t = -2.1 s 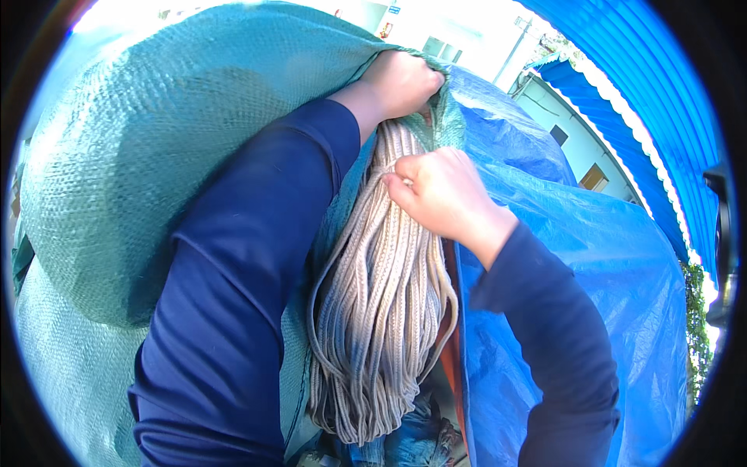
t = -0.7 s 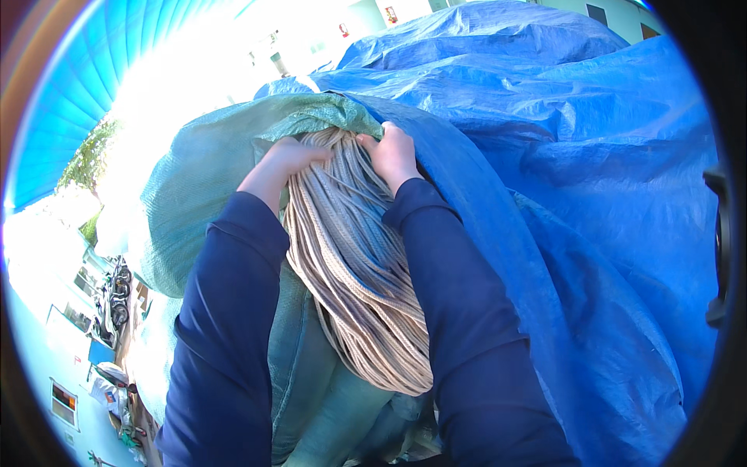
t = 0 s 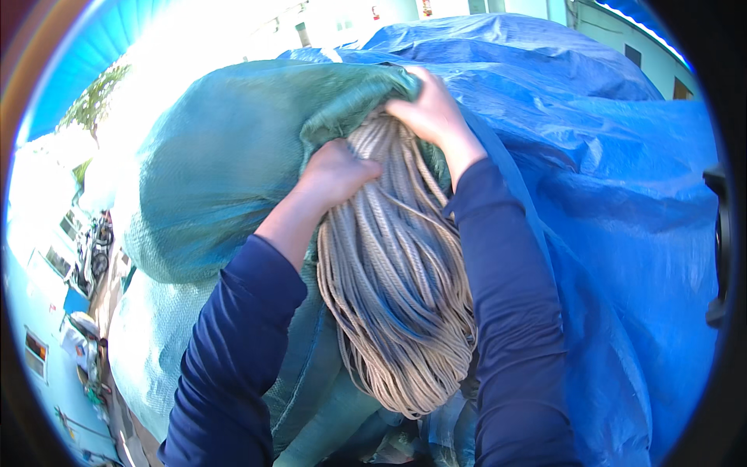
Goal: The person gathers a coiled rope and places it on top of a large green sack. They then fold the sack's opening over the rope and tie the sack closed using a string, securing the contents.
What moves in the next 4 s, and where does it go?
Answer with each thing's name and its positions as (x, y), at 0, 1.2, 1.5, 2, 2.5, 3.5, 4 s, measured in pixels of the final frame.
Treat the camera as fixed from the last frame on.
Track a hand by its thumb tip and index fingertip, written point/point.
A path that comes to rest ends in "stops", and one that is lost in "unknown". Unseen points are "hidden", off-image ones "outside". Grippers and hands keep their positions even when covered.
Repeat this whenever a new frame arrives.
coiled beige rope: (394, 263) (396, 301) (363, 334) (401, 317) (403, 341) (380, 347) (394, 334)
green woven sack with open mouth: (245, 158) (238, 174) (224, 190) (300, 184) (296, 172) (284, 179) (294, 147)
left hand: (381, 168)/(354, 160) (378, 196)/(350, 175) (333, 278)/(323, 231) (368, 232)/(347, 195) (433, 314)/(431, 277) (412, 344)/(393, 306) (347, 351)/(342, 308)
right hand: (390, 98)/(402, 72) (403, 118)/(420, 117) (440, 182)/(452, 150) (452, 188)/(492, 158) (463, 192)/(453, 187) (428, 209)/(442, 200) (434, 210)/(450, 192)

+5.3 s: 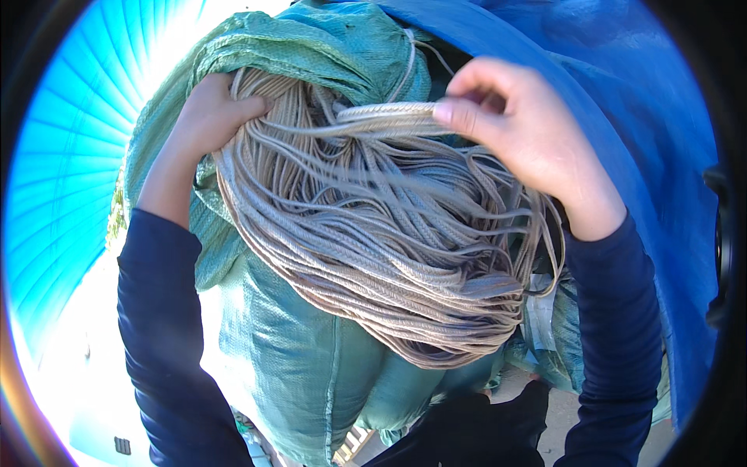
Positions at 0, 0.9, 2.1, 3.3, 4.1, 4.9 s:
coiled beige rope: (373, 222) (384, 305) (305, 286) (454, 184) (244, 383) (360, 275)
left hand: (266, 103)/(247, 96) (423, 353)/(367, 315) (135, 310)/(140, 282) (207, 372)/(207, 351) (222, 358)/(231, 338) (225, 297)/(228, 285)
right hand: (430, 112)/(446, 103) (271, 246)/(276, 226) (350, 383)/(353, 352) (566, 222)/(545, 198) (441, 394)/(443, 385) (403, 220)/(412, 152)

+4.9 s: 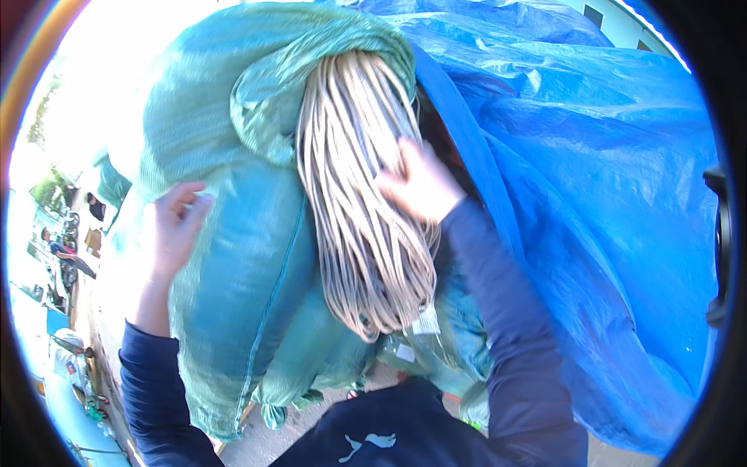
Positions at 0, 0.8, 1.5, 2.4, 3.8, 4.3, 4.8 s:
coiled beige rope: (364, 193) (358, 162) (349, 141) (324, 129) (308, 138) (327, 160) (350, 149)
green woven sack with open mouth: (245, 82) (212, 43) (206, 86) (208, 85) (220, 86) (238, 83) (304, 125)
left hand: (208, 191)/(205, 186) outside (324, 16)/(330, 15) (304, 24)/(321, 1) (333, 53)/(338, 47) (309, 85)/(317, 78) (296, 65)/(299, 60)
right hand: (378, 179)/(395, 144) (338, 35)/(322, 37) (355, 32)/(353, 34) (350, 37)/(367, 39) (370, 28)/(393, 40) (355, 73)/(393, 35) (381, 53)/(387, 28)

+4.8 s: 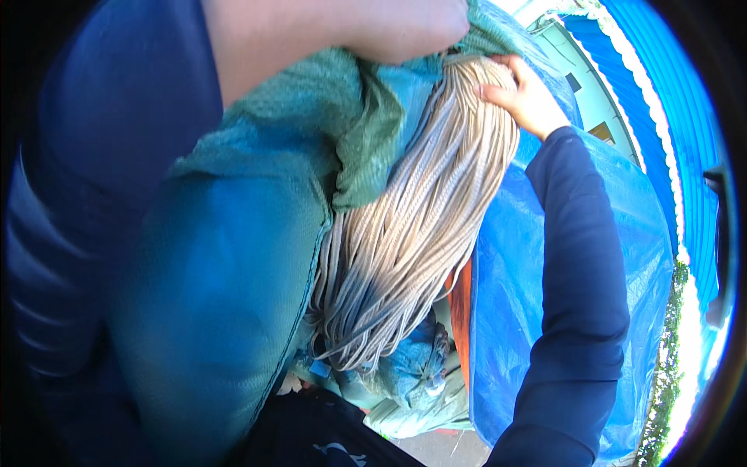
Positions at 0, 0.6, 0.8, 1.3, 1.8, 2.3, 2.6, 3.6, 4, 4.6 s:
coiled beige rope: (414, 210) (403, 233) (411, 219) (412, 226) (400, 213) (398, 216) (401, 219) (395, 282) (402, 264) (406, 205)
green woven sack with open mouth: (298, 99) (338, 151) (332, 153) (414, 80) (329, 130) (322, 90) (322, 90) (322, 90) (322, 90) (199, 12)
left hand: (402, 36)/(405, 30) (374, 129)/(366, 117) (304, 139)/(304, 126) (297, 122)/(317, 99) (345, 178)/(391, 158) (364, 286)/(341, 282) (351, 300)/(323, 289) (303, 359)/(312, 339) (347, 349)/(324, 338) (431, 36)/outside
right hand: (475, 84)/(488, 57) (452, 97)/(444, 72) (468, 93)/(449, 73) (471, 141)/(484, 86) (487, 121)/(492, 75) (479, 115)/(483, 67) (481, 121)/(475, 74) (472, 118)/(476, 65) (462, 127)/(465, 69) (477, 11)/(464, 9)

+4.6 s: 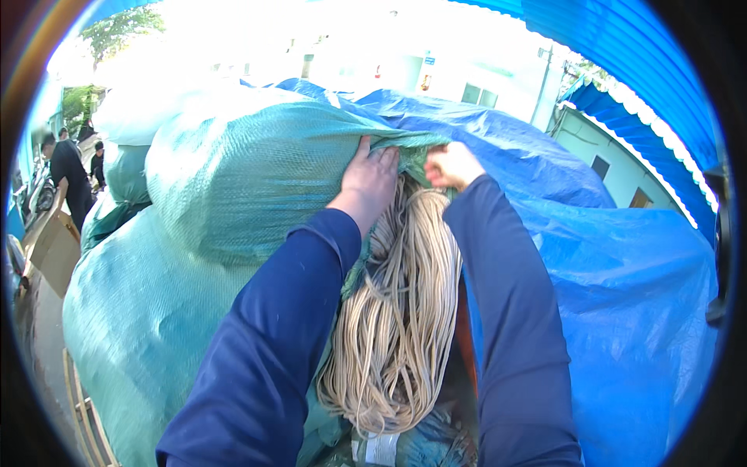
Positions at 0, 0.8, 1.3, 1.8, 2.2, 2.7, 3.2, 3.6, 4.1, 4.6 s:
coiled beige rope: (394, 309) (398, 334) (394, 338) (390, 325) (382, 338) (389, 333) (384, 327) (392, 308) (391, 317) (389, 329)
green woven sack with open mouth: (263, 175) (278, 184) (263, 170) (271, 173) (261, 175) (278, 184) (271, 175) (260, 181) (261, 183) (266, 193)
left hand: (393, 189)/(401, 156) (401, 192)/(408, 181) (434, 159)/(432, 158) (391, 152)/(391, 149) (459, 167)/(458, 166) (431, 173)/(429, 172) (434, 148)/(434, 150) (440, 145)/(436, 148) (446, 143)/(443, 146) (458, 139)/(459, 142)
right hand: (430, 155)/(424, 155) (427, 195)/(435, 192) (419, 190)/(432, 187) (409, 189)/(422, 179) (411, 195)/(420, 176) (421, 202)/(429, 201) (408, 206)/(416, 203) (396, 190)/(399, 179) (407, 168)/(407, 162) (417, 165)/(418, 161)

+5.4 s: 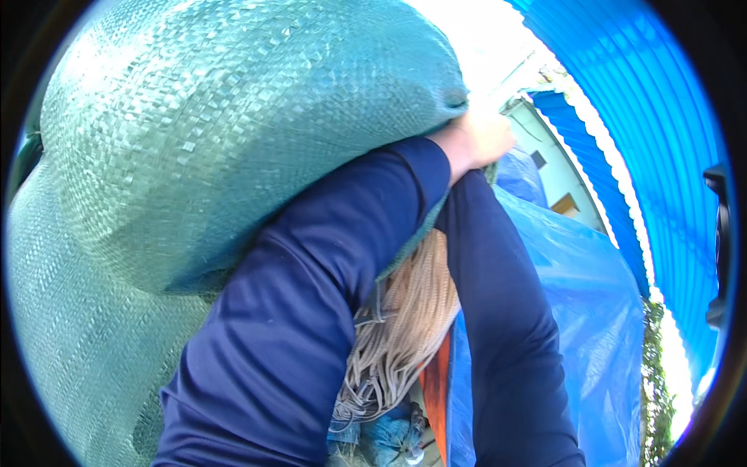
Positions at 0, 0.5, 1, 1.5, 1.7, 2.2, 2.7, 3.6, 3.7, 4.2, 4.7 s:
coiled beige rope: (399, 327) (398, 324) (382, 309) (379, 320) (385, 324) (383, 329) (392, 318) (401, 308) (402, 306) (404, 323) (406, 324)
green woven sack with open mouth: (239, 128) (227, 130) (220, 108) (215, 111) (216, 117) (213, 120) (213, 120) (232, 117) (234, 122) (235, 121) (239, 130)
left hand: (493, 142)/(488, 142) (481, 132)/(481, 126) (453, 123)/(454, 114) (454, 143)/(465, 131) (468, 147)/(463, 139) (484, 149)/(474, 136) (485, 156)/(480, 130) (479, 146)/(479, 119) (488, 139)/(485, 119) (499, 123)/(492, 115) (500, 128)/(495, 123)
right hand: (432, 135)/(430, 129) (440, 146)/(440, 141) (431, 137)/(430, 134) (432, 138)/(431, 135) (435, 140)/(434, 138) (434, 140)/(434, 139) (434, 138)/(435, 137) (444, 161)/(444, 159) stops

